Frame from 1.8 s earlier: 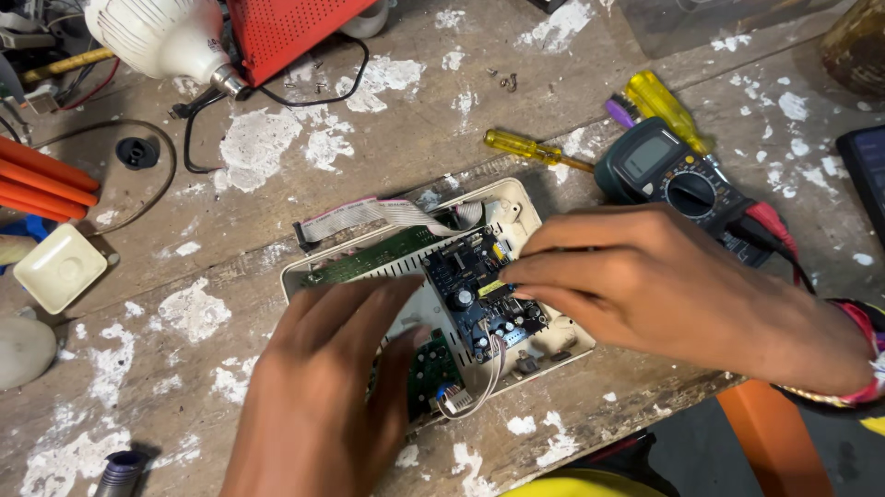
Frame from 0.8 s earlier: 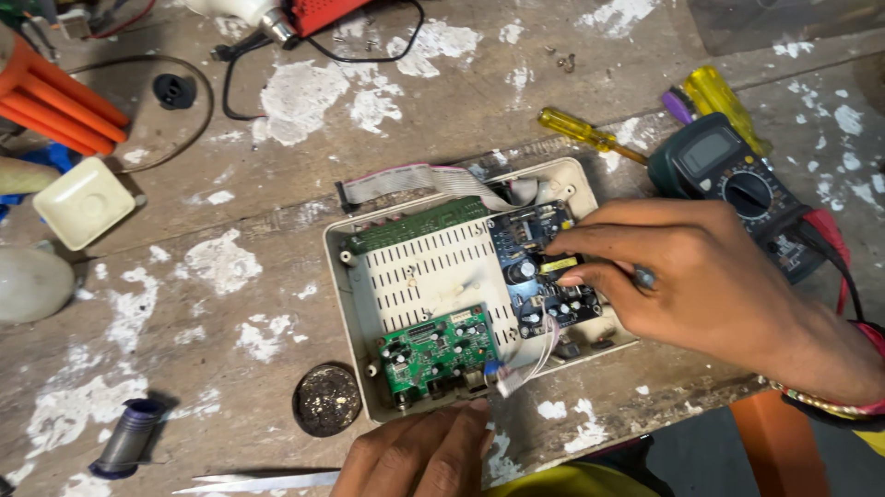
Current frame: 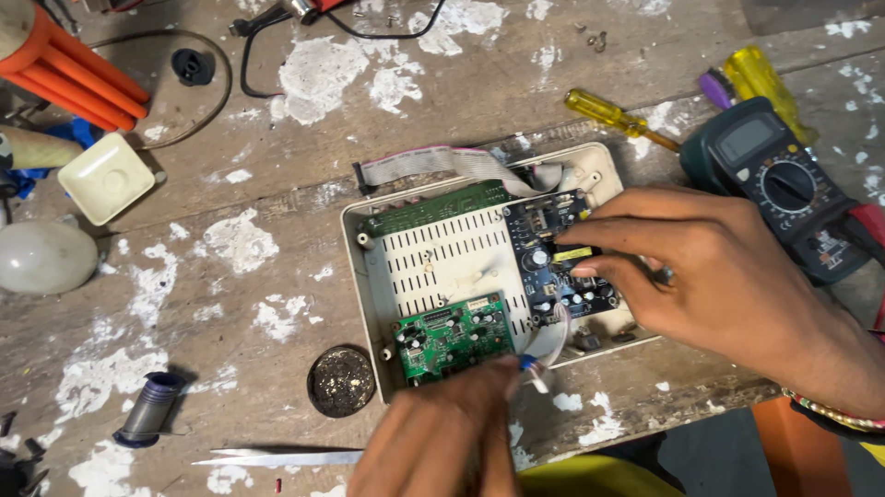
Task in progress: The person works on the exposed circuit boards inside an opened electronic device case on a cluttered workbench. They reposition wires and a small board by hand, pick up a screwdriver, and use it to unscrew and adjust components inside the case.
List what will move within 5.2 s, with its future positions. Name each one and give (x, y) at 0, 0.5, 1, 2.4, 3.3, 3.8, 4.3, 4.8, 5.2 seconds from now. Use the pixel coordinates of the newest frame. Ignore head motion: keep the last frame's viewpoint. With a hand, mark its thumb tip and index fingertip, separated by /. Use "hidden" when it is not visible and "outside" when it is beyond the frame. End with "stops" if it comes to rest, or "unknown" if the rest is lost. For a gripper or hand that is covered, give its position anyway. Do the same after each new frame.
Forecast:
pink and white wires with blue-taped connector: (553, 352) (544, 347) (551, 309) (581, 225) (628, 234) (608, 263) (605, 229) (568, 280) hidden
cream plastic device case: (487, 271) (487, 271) (487, 271) (484, 272) (492, 269) (485, 276) (486, 270) (479, 269) (466, 270)
left hand: (498, 395)/(507, 372) (536, 436)/(538, 426) (502, 430)/(489, 404) (500, 408)/(492, 381) (519, 404)/(507, 371) (492, 424)/(488, 377) (489, 389)/(465, 357) (493, 390)/(465, 361) (482, 393)/(464, 364)
right hand: (599, 273)/(566, 233) (595, 280)/(575, 239) (535, 352)/(510, 339) (547, 263)/(520, 217) (563, 276)/(571, 230) (658, 252)/(623, 248) (634, 204)/(614, 187) (526, 281)/(495, 278) (511, 290)/(476, 300)

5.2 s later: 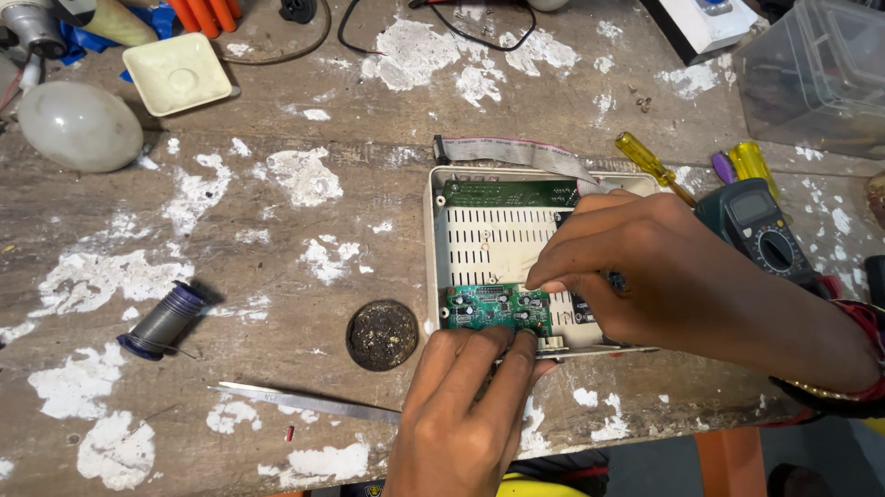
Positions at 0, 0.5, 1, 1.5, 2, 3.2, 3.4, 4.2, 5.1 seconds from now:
pink and white wires with blue-taped connector: hidden hidden hidden (543, 288) (540, 284) hidden hidden (593, 253) (593, 253)
grey ribbon cable: (517, 152) (517, 152) (517, 152) (517, 152) (517, 152) (517, 152) (517, 152) (539, 165) (552, 257)
cream plastic device case: (532, 257) (525, 258) (516, 261) (521, 261) (528, 260) (528, 259) (522, 256) (568, 265) (579, 271)
right hand: (572, 281)/(541, 284) (569, 285)/(536, 290) (583, 267)/(538, 283) (568, 281)/(541, 283) (570, 278)/(547, 278) (561, 272)/(540, 274) (559, 275)/(543, 275) (456, 162)/(452, 134) (531, 269)/(518, 262)

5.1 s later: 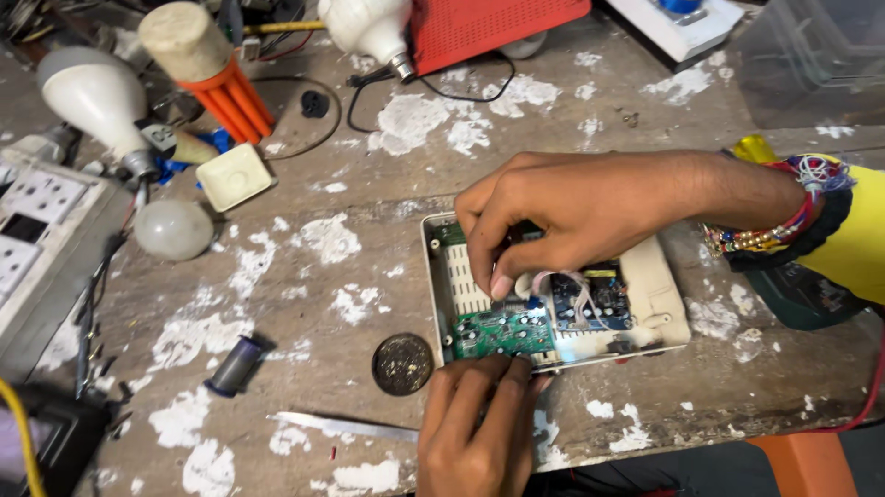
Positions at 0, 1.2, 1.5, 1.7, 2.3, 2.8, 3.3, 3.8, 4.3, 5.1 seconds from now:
grey ribbon cable: (524, 283) (495, 267) (482, 268) (487, 260) (487, 261) (488, 272) (502, 255) (518, 235) stops
cream plastic device case: (550, 293) (552, 293) (551, 291) (550, 289) (550, 289) (549, 292) (548, 310) (533, 285) stops
left hand: (534, 383)/(522, 359) (526, 393)/(519, 360) (502, 406)/(517, 358) (500, 404)/(517, 357) (501, 397)/(518, 355) (502, 397)/(516, 355) (487, 413)/(510, 366) (581, 379)/(570, 342) (564, 363)/(566, 336) (556, 363)/(560, 327)
right hand: (497, 297)/(490, 291) (486, 324)/(467, 303) (485, 320)/(473, 308) (490, 313)/(475, 304) (493, 314)/(473, 304) (491, 318)/(478, 304) (494, 304)/(438, 259) (644, 299)/(633, 263) (613, 288)/(593, 264) (622, 285)/(596, 261)

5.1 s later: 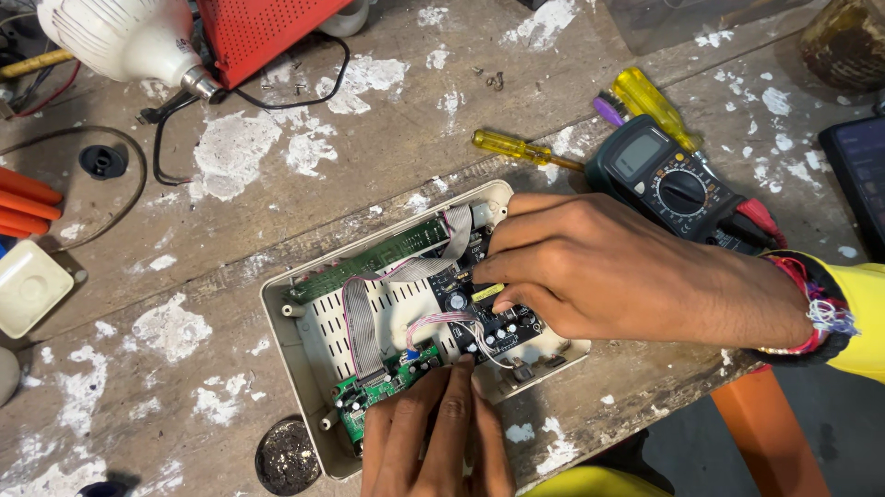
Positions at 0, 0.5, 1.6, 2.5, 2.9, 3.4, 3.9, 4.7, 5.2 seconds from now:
small green circuit board: (384, 389) (384, 388) (398, 384) (397, 373) (396, 378) (382, 375) (346, 383) stops
small metal screw: hidden hidden hidden (483, 74) (488, 81) (526, 211) (494, 248) (474, 254) (475, 255)
left hand: (469, 393)/(461, 356) (469, 393)/(461, 356) (438, 429)/(419, 417) (463, 384)/(455, 374) (457, 388)/(450, 390) (477, 375)/(481, 357) (469, 346)/(460, 314) (450, 359)/(458, 317) (443, 375)/(468, 333)
right hand: (513, 295)/(480, 276) (514, 295)/(480, 276) (610, 316)/(592, 293) (506, 86)/(497, 74) (511, 92)/(505, 85) (546, 199)/(521, 193) (516, 243)/(497, 236) (488, 244)/(468, 235) (488, 248)/(476, 241)

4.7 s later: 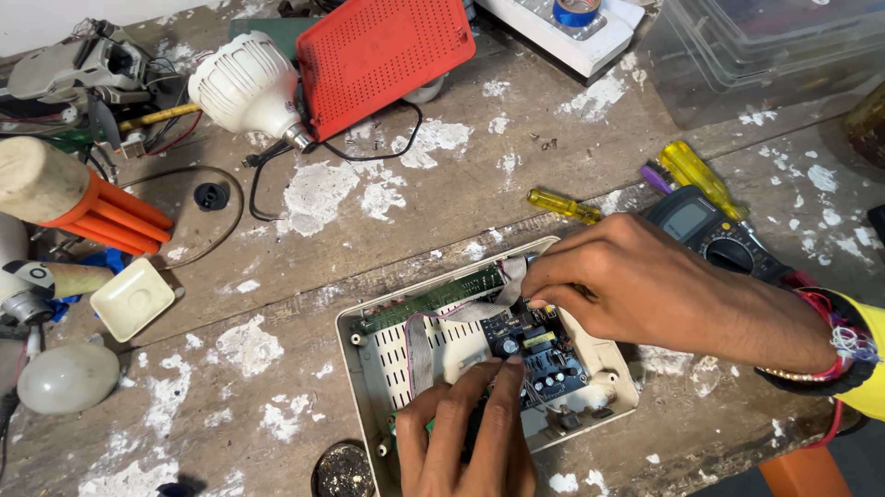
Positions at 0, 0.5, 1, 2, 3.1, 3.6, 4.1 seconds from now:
small green circuit board: (404, 417) (404, 417) (404, 417) (428, 423) stops
small metal screw: (527, 304) (528, 305) (527, 304) (580, 380) stops
left hand: (498, 404)/(511, 363) (490, 419)/(518, 380) (492, 437)/(525, 390) (486, 445)/(487, 409) (497, 443)/(485, 393) stops
right hand: (541, 296)/(521, 286) (541, 299)/(528, 291) (544, 299)/(523, 286) (604, 387)/(587, 370) (592, 382)/(568, 371) (598, 385)/(579, 372) (601, 381)/(571, 363)

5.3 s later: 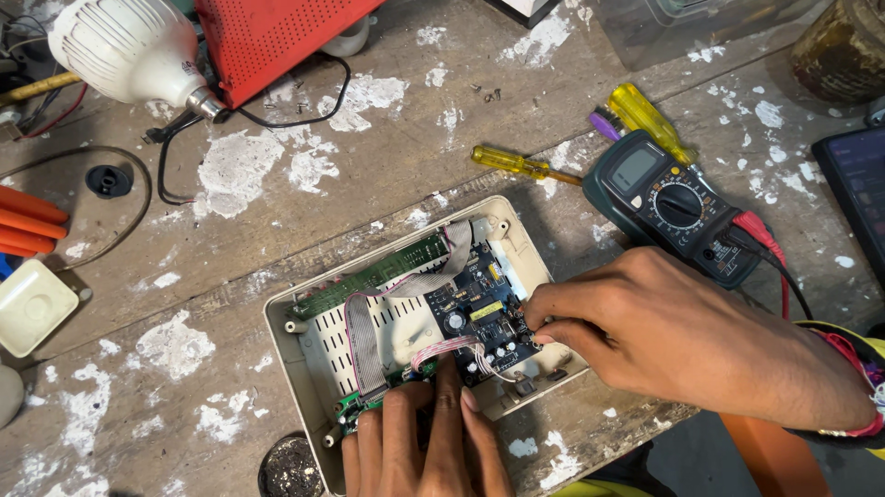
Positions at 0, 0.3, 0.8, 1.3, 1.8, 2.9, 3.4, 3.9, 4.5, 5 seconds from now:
small metal screw: (531, 334) (531, 334) (535, 348) (551, 336) (541, 341) hidden hidden hidden (532, 331) (535, 337)
left hand: (458, 405)/(440, 357) (458, 410)/(440, 359) (466, 407)/(449, 363) (470, 414)/(455, 372) (469, 417)/(457, 378) (475, 422)/(459, 380) (475, 420)/(460, 381) stops
right hand: (552, 341)/(532, 316) (558, 343)/(538, 321) (563, 347)/(539, 333) (577, 340)/(556, 322) (575, 348)/(551, 337) (600, 355)/(554, 319) (608, 358)/(546, 307) (611, 350)/(559, 312) (574, 350)/(545, 324) (565, 347)/(544, 323)

